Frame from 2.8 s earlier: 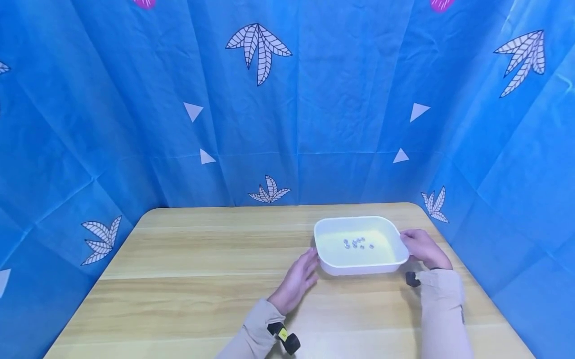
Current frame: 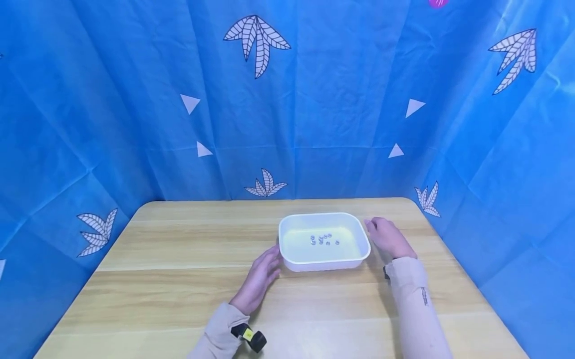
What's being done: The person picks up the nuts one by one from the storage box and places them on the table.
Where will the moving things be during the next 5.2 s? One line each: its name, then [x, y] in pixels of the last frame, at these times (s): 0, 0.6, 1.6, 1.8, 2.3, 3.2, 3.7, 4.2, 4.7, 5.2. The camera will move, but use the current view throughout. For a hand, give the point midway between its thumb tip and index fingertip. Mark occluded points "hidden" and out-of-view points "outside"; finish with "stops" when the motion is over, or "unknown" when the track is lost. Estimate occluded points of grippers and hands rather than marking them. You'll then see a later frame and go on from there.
left hand: [274, 250] [275, 251] [248, 239] [245, 235] [266, 228] [289, 227] [301, 232] [309, 239] stops

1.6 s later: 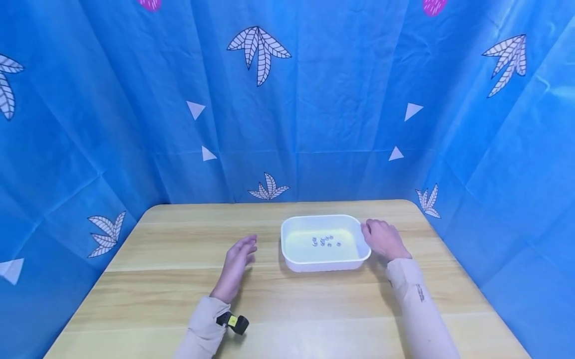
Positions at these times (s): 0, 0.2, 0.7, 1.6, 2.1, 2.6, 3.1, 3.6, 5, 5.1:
left hand: [251, 240] [248, 236] [268, 229] [291, 228] [302, 233] [310, 240] [313, 244] [313, 243] [312, 250] [312, 250]

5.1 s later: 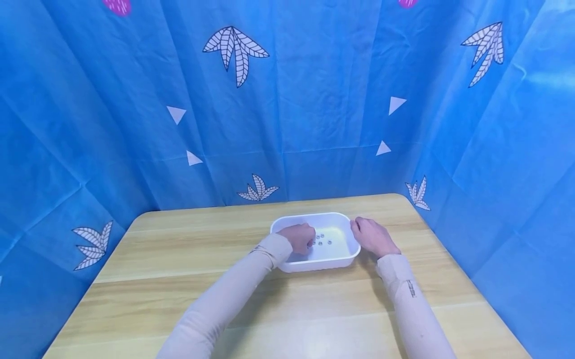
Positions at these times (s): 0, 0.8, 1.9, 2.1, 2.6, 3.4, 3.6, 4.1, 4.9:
small metal nut: hidden [313, 243] [300, 230] [294, 227] [277, 225] [247, 233] [244, 235] [237, 244] [234, 252]
left hand: [302, 250] [310, 243] [298, 232] [291, 229] [274, 226] [244, 232] [240, 235] [233, 245] [230, 254]

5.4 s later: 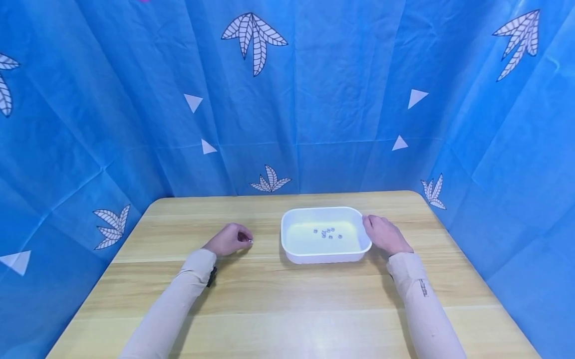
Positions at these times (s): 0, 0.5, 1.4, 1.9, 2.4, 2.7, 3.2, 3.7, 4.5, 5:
left hand: [248, 245] [250, 244] [248, 230] [259, 222] [269, 220] [277, 218] [292, 221] [304, 229] [312, 234] [313, 236]

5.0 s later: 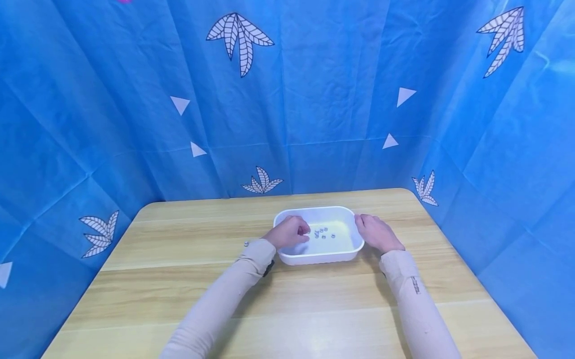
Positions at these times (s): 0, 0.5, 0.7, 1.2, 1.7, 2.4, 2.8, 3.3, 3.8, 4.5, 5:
left hand: [306, 236] [303, 235] [304, 235] [306, 236] [306, 239] [303, 242] [301, 247] [302, 246] [304, 244] stops

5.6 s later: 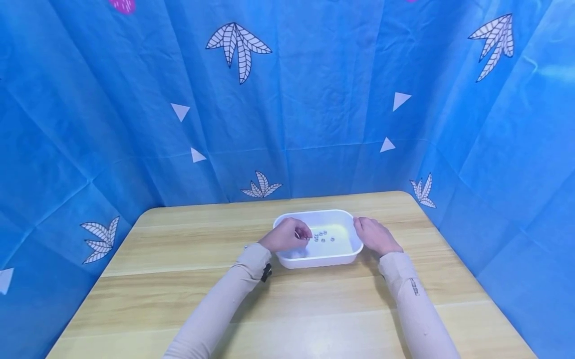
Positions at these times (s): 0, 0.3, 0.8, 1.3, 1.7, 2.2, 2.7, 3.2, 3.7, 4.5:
small metal nut: [310, 238] [308, 236] [305, 233] [296, 231] [287, 229] [272, 228] [262, 235] [254, 243] stops
left hand: [304, 242] [303, 240] [301, 237] [294, 234] [283, 230] [269, 230] [260, 236] [251, 244] [250, 248] [250, 249]

